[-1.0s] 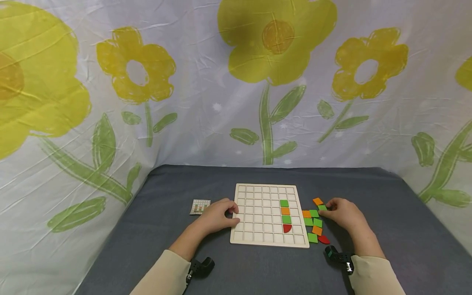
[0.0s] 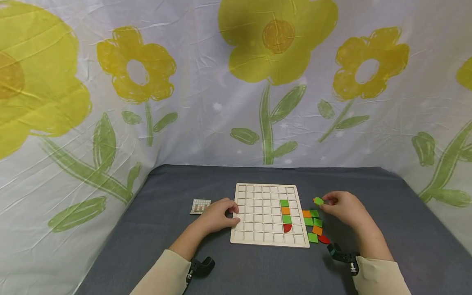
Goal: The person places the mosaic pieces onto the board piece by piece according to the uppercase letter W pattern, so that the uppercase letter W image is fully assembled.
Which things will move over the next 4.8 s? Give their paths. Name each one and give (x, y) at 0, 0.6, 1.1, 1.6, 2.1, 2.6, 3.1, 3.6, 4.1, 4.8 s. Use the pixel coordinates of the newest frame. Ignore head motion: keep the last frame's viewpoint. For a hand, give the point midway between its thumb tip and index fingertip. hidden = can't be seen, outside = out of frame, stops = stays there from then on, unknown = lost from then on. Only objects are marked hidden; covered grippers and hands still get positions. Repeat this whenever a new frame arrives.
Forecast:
green square tile: (319, 201) (303, 204) (291, 212) (284, 219) (279, 227) stops
right hand: (314, 203) (299, 206) (287, 213) (280, 219) (276, 227) (274, 228) (273, 227) (286, 210) (303, 205) (311, 202)

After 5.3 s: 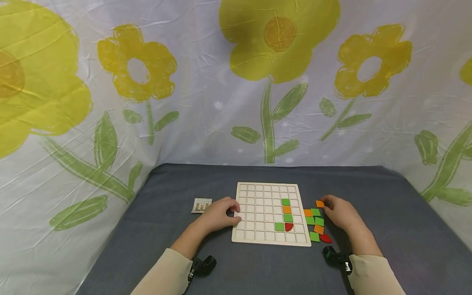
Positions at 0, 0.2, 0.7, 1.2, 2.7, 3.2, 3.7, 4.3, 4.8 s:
orange square tile: (320, 203) (321, 204) (322, 201) (316, 194) (271, 224) stops
right hand: (316, 203) (316, 204) (318, 202) (310, 196) (270, 222) (267, 225) (267, 222) (289, 204) (309, 205)

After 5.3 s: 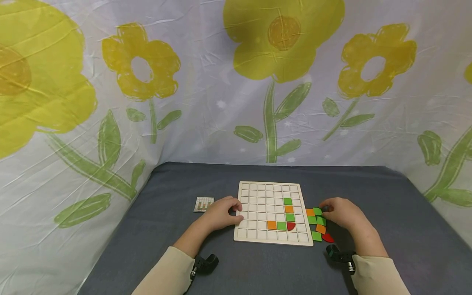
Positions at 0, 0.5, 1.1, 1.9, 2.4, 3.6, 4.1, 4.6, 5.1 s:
green square tile: (318, 211) (319, 209) (319, 201) (299, 201) (288, 204) (273, 217) stops
right hand: (314, 210) (315, 209) (316, 203) (297, 203) (286, 205) (272, 216) (269, 215) (270, 215) (278, 207)

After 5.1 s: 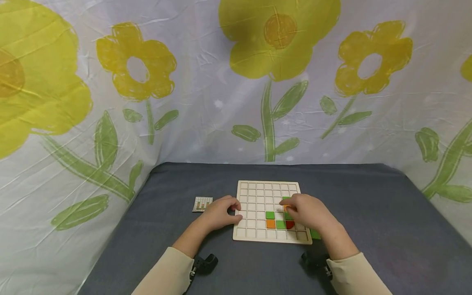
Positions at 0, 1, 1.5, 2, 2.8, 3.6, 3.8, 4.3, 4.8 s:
orange square tile: (310, 211) (310, 211) (309, 210) (309, 207) (315, 200) (304, 194) (298, 194) (283, 196) (272, 201)
right hand: (277, 206) (302, 206) (304, 210) (305, 208) (310, 201) (299, 196) (294, 195) (279, 197) (268, 204)

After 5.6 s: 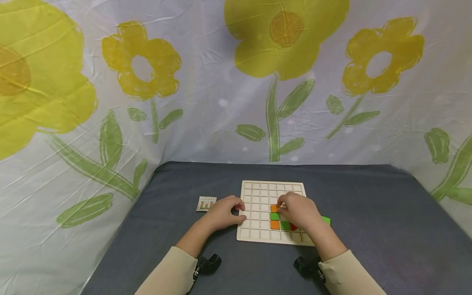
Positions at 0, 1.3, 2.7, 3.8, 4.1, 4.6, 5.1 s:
green square tile: (316, 219) (316, 219) (316, 219) (317, 204) (315, 197) (298, 196) (282, 203)
right hand: (271, 208) (270, 216) (309, 208) (310, 206) (307, 198) (293, 197) (278, 205)

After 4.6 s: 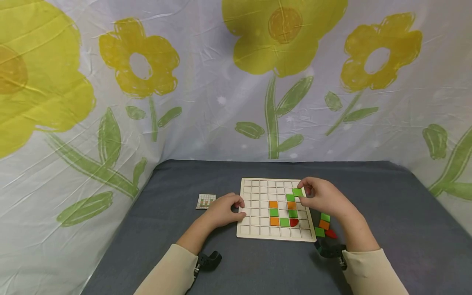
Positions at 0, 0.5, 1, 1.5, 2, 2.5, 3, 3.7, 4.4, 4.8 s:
green square tile: (297, 193) (282, 200) (267, 213) (264, 220) stops
right hand: (292, 194) (277, 202) (264, 213) (260, 220) (259, 220) (260, 219) (271, 209) (312, 216) (324, 226) (325, 226)

